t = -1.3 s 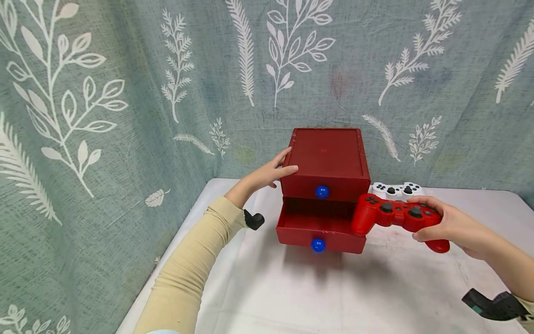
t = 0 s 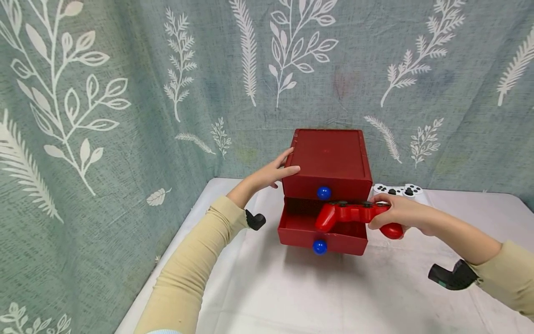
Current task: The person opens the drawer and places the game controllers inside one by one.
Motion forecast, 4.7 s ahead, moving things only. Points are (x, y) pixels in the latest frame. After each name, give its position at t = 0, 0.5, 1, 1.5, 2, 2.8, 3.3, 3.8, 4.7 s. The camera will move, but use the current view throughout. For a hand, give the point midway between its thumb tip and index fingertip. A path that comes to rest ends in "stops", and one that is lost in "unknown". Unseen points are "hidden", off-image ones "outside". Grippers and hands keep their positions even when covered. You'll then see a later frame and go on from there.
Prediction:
red game controller: (359, 214) (346, 218) (342, 221) (332, 221) (325, 220) (317, 219) stops
right hand: (358, 215) (345, 216) (336, 216) (327, 217) (322, 217) (315, 214) (314, 214) (313, 212) (318, 223)

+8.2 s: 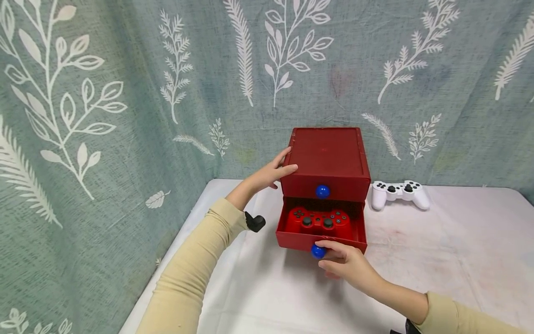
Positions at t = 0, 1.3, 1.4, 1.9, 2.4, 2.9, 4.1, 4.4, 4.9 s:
red drawer with blue knob: (321, 237) (321, 217) (321, 215) (322, 211) stops
right hand: (306, 253) (307, 229) (307, 227) (308, 219) (309, 213) (311, 212) (309, 229) (307, 229) (306, 235)

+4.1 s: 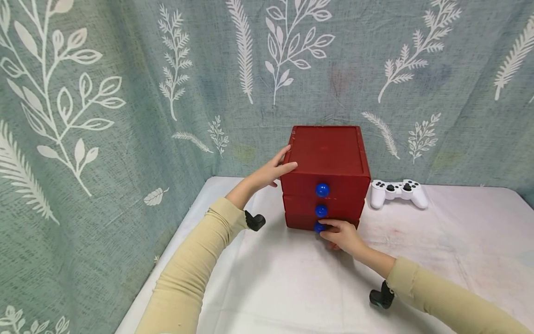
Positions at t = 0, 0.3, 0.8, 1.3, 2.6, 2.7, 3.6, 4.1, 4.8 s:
red drawer with blue knob: (320, 224) (320, 223) (321, 227) (321, 235) (320, 250) stops
right hand: (309, 228) (306, 227) (305, 233) (305, 246) (305, 267) (306, 267) (327, 274) (349, 245) (374, 207)

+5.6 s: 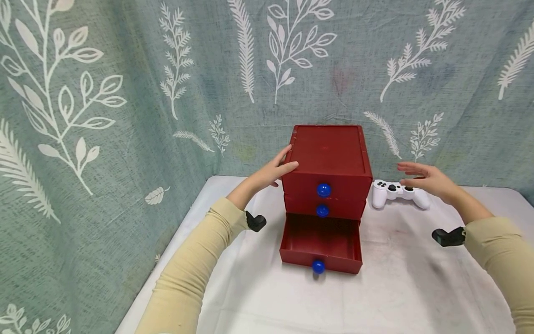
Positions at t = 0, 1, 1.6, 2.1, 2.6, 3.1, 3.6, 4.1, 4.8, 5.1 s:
white game controller: (400, 191) (400, 190) (391, 194) (388, 197) (386, 199) (393, 202) (402, 202) (408, 207) (408, 231) (402, 235)
right hand: (387, 172) (402, 186) (397, 194) (385, 199) (382, 204) (390, 206) (400, 207) (406, 213) (407, 235) (400, 239)

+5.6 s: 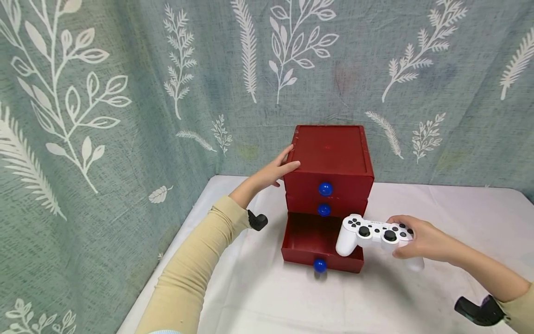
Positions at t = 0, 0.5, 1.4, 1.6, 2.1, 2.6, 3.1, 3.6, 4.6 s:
white game controller: (378, 235) (358, 232) (330, 233) (326, 234) (319, 233) stops
right hand: (378, 239) (358, 237) (331, 236) (327, 237) (320, 236) (320, 238) (321, 237) (318, 236) (326, 228)

